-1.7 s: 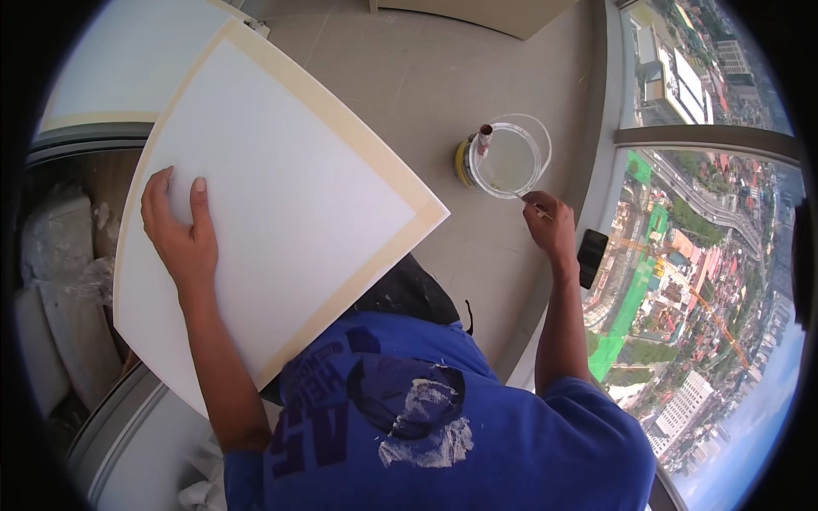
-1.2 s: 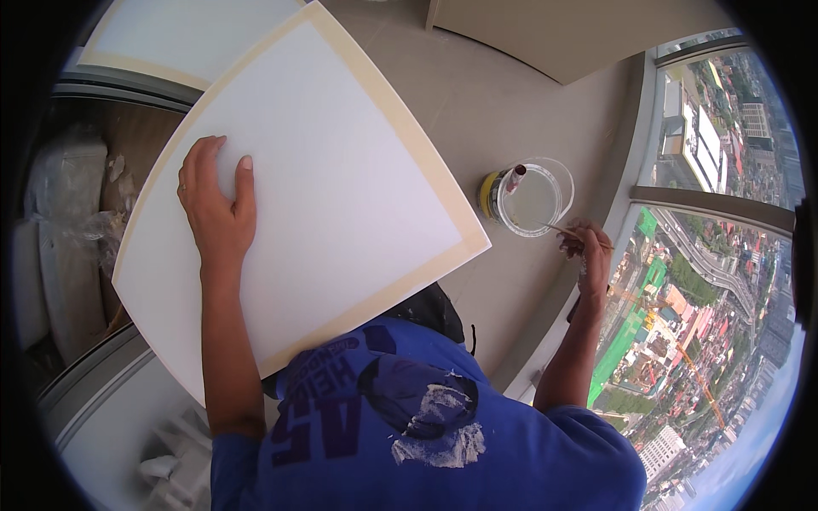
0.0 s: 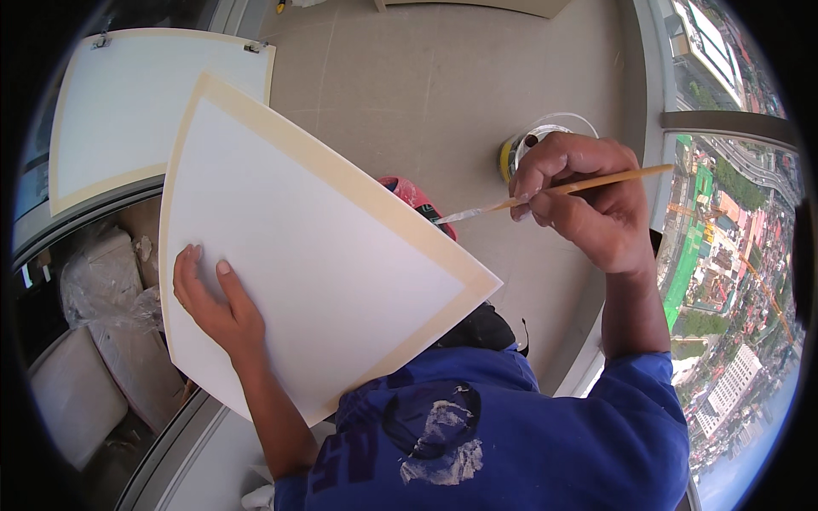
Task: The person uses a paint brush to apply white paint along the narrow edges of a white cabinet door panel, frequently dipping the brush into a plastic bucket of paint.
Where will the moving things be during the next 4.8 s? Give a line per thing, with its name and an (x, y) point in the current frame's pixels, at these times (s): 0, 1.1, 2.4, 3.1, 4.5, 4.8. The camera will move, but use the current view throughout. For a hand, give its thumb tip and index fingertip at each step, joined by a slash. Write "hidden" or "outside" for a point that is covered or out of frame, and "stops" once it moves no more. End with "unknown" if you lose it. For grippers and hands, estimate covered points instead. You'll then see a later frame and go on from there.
thin wooden paint brush: (553, 193) (568, 206) (587, 230) (569, 173) (574, 261) (578, 270)
white cabinet door panel with taped edges: (297, 255) (297, 262) (292, 266) (313, 292) (290, 294) (293, 296)
left hand: (219, 266)/(196, 247) (218, 271)/(195, 253) (213, 271)/(192, 252) (317, 274)/(295, 217) (233, 276)/(203, 258) (232, 278)/(204, 257)
right hand: (549, 203)/(536, 201) (557, 217)/(543, 218) (575, 252)/(563, 249) (579, 172)/(566, 167) (568, 270)/(552, 272) (573, 275)/(556, 280)

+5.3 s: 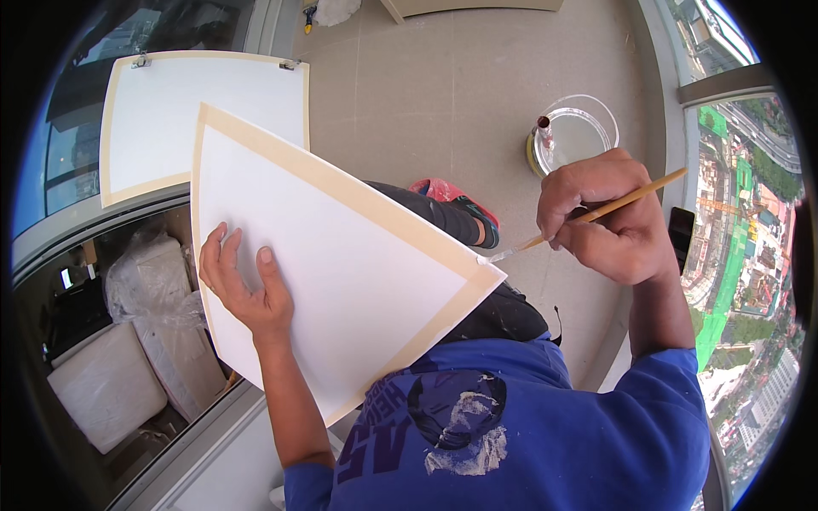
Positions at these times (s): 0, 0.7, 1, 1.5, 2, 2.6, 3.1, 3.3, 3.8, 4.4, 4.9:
thin wooden paint brush: (583, 220) (564, 189) (531, 165) (553, 187) (573, 206) (565, 194) (598, 215) (598, 214) (617, 146) (580, 139) (589, 134)
white cabinet door panel with taped edges: (318, 267) (318, 265) (319, 264) (317, 261) (318, 261) (319, 256) (323, 253) (322, 254) (316, 258) (319, 259) (300, 265)
right hand: (574, 228)/(558, 233) (555, 201)/(536, 209) (520, 178)/(499, 186) (540, 197)/(520, 201) (565, 212)/(547, 219) (555, 206)/(540, 211) (590, 228)/(577, 228) (593, 229)/(574, 228) (622, 143)/(610, 149) (567, 133)/(568, 135) (578, 132)/(577, 129)

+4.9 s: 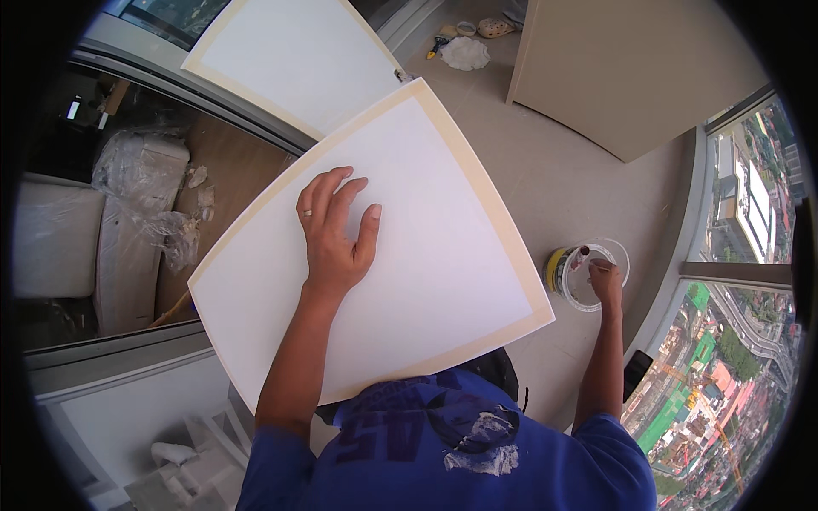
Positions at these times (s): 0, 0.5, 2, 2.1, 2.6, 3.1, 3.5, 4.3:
thin wooden paint brush: (601, 268) (608, 303) hidden hidden (608, 307) (608, 326) (623, 324) (608, 251)
white cabinet door panel with taped edges: (381, 262) (339, 271) (399, 265) (400, 265) (405, 264) (399, 270) (390, 277) (396, 255)
left hand: (372, 208)/(363, 184) (396, 202)/(383, 179) (378, 191)/(365, 167) unknown
right hand: (594, 264)/(593, 261) (602, 296)/(603, 291) (576, 257)/(577, 260) (576, 258)/(577, 261) (601, 300)/(599, 294) (601, 321)/(601, 314) (617, 315)/(612, 312) (596, 254)/(594, 243)

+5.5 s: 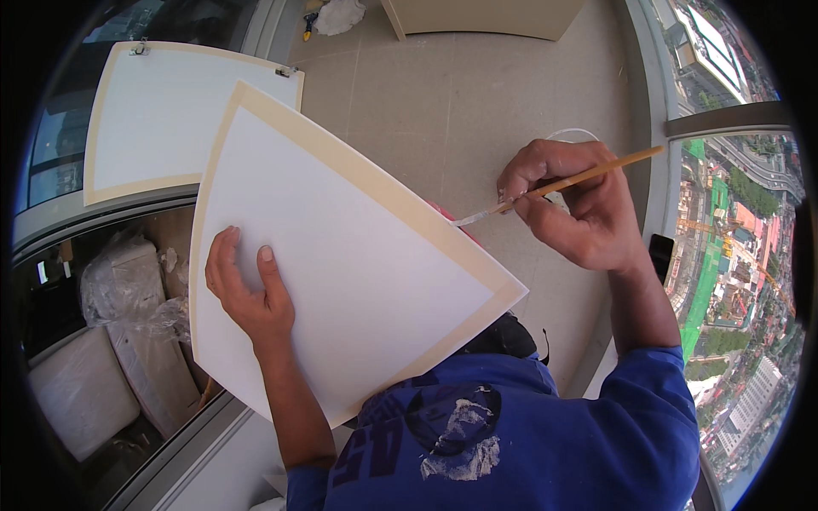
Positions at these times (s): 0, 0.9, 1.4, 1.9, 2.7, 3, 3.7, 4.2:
thin wooden paint brush: (557, 187) (551, 175) (568, 191) (547, 175) (541, 167) (525, 147) (521, 145) (522, 152)
right hand: (533, 205)/(519, 200) (530, 193)/(514, 189) (546, 214)/(535, 212) (525, 194)/(511, 193) (516, 190)/(504, 189) (496, 171)/(484, 168) (487, 169)/(478, 166) (490, 173)/(476, 172)

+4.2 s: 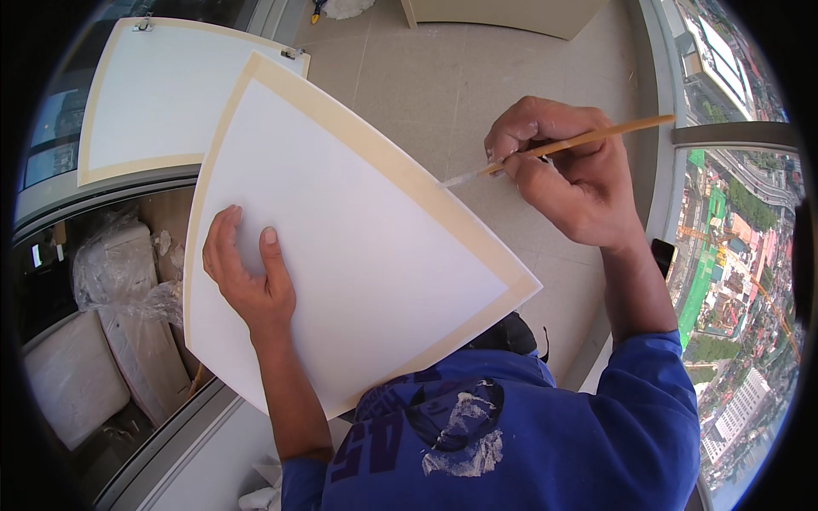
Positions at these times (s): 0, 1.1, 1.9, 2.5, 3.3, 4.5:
thin wooden paint brush: (557, 147) (540, 131) (553, 141) (571, 169) (596, 208) (524, 129)
white cabinet door panel with taped edges: (332, 247) (330, 246) (332, 248) (333, 249) (332, 252) (257, 333)
right hand: (523, 165)/(508, 163) (510, 152)/(492, 150) (518, 162)/(503, 163) (538, 193)/(525, 188) (574, 248)/(564, 243) (520, 120)/(498, 113)

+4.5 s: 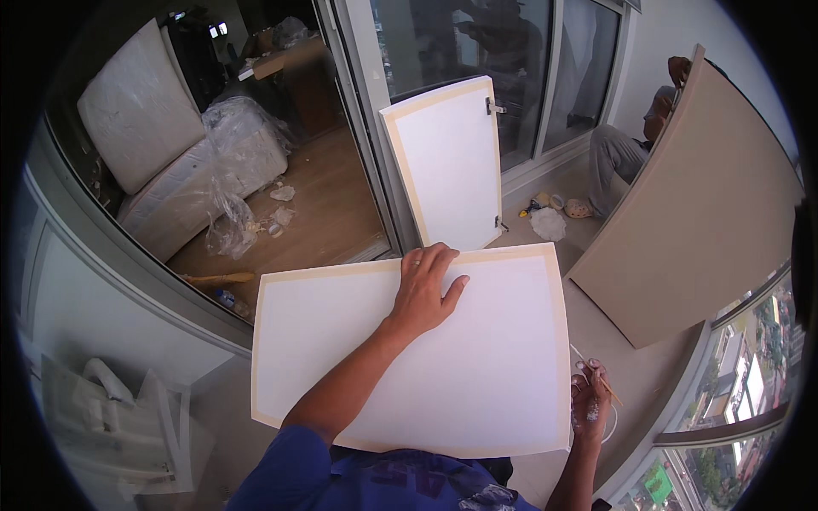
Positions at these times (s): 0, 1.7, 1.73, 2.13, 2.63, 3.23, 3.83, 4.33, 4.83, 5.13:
thin wooden paint brush: (597, 376) (593, 187) (593, 186) (593, 178) (585, 177) (566, 171) (580, 178) (567, 166) stops
white cabinet door panel with taped edges: (415, 351) (447, 344) stops
left hand: (463, 279)/(456, 255) (512, 224)/(512, 206) (522, 221)/(522, 200) (574, 245)/(574, 203) (557, 242)/(566, 211) (532, 228)/(536, 217) (545, 231)/(548, 216) (539, 228)/(541, 215) (535, 236)/(537, 224) (532, 236)/(536, 224)
right hand: (599, 370)/(591, 362) (593, 172)/(581, 157) (597, 172)/(584, 155) (610, 175)/(588, 149) (599, 173)/(580, 149) (573, 163)/(563, 135) (580, 164)/(568, 137) (577, 160)/(561, 131) (571, 163)/(552, 133) (576, 168)/(555, 133)

